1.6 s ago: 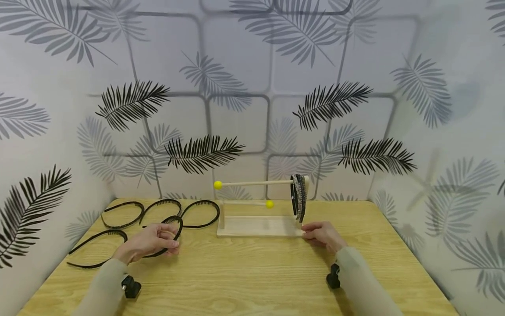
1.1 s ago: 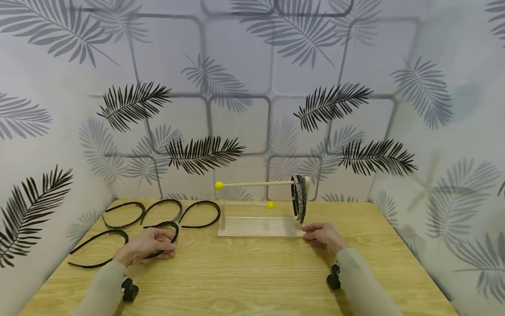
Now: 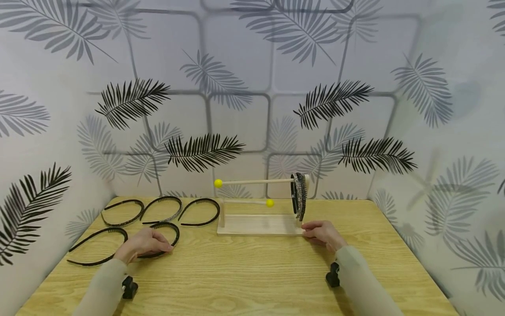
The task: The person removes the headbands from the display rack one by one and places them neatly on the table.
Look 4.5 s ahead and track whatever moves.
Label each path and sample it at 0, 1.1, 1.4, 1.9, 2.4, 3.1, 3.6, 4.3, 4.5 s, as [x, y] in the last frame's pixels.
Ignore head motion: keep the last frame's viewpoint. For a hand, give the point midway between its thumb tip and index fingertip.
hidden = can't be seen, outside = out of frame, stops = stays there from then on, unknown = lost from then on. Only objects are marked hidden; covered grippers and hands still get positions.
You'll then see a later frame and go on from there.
left hand: [180, 241] [181, 235] [188, 231] [206, 223] [224, 217] [250, 212] [262, 212] [279, 205] [282, 202]

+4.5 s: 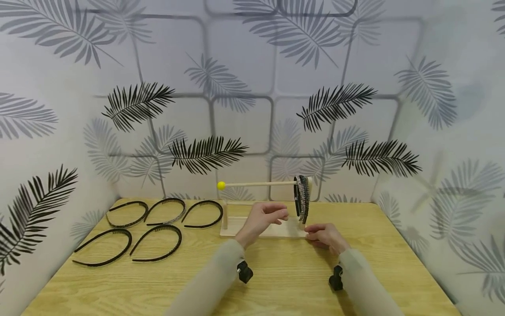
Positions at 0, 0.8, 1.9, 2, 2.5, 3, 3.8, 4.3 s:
sparkly patterned headband: [301, 197] [302, 197] [282, 197] [280, 196] [270, 195] [263, 194] [243, 196] [230, 194]
left hand: [285, 205] [303, 197] [288, 193] [285, 192] [274, 194] [265, 191] [243, 192] [230, 189]

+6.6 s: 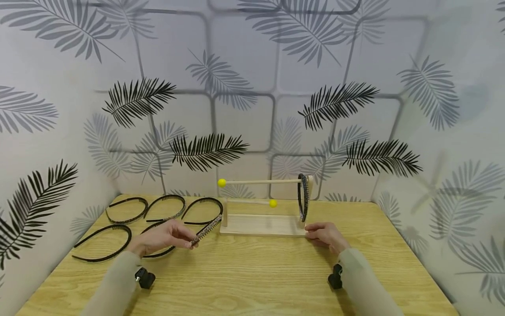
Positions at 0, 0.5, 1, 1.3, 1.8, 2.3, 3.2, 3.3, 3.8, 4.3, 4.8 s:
sparkly patterned headband: [205, 233] [209, 246] [208, 248] stops
left hand: [200, 235] [204, 245] [205, 254] [204, 257] [202, 258] [208, 253] [230, 220] [231, 216] [241, 209] [251, 203] [263, 200]

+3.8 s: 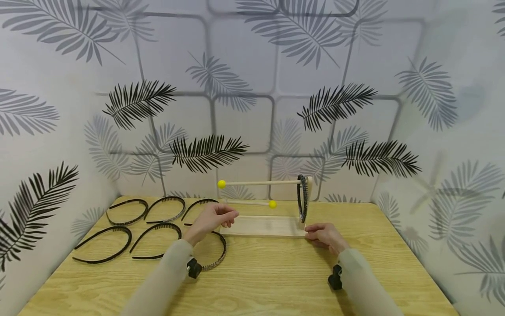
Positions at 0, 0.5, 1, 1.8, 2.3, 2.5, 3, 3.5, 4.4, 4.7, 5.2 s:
dark studded headband: [302, 198] [302, 198] [302, 198] [302, 198] [302, 198] [302, 198] [304, 199] [293, 191] [276, 193] [269, 193] [258, 193]
left hand: [240, 210] [251, 203] [263, 201] [287, 196] [300, 189] [303, 188] [307, 188] [298, 188] [279, 188] [273, 189] [263, 191]

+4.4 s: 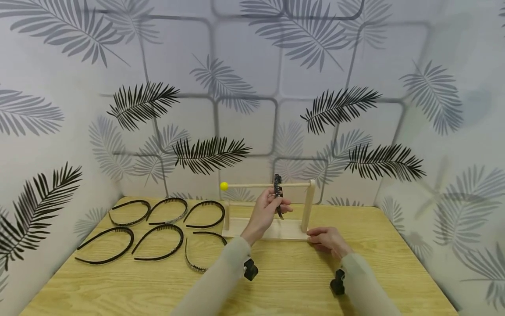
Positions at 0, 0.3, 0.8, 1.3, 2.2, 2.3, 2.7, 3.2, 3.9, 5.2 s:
dark studded headband: [279, 196] [272, 196] [261, 195] [252, 196] [235, 196] [234, 196] [227, 195] [221, 191] [215, 198] [253, 239]
left hand: [282, 191] [276, 191] [265, 193] [256, 193] [238, 191] [236, 191] [230, 189] [228, 189] [235, 199] [265, 248]

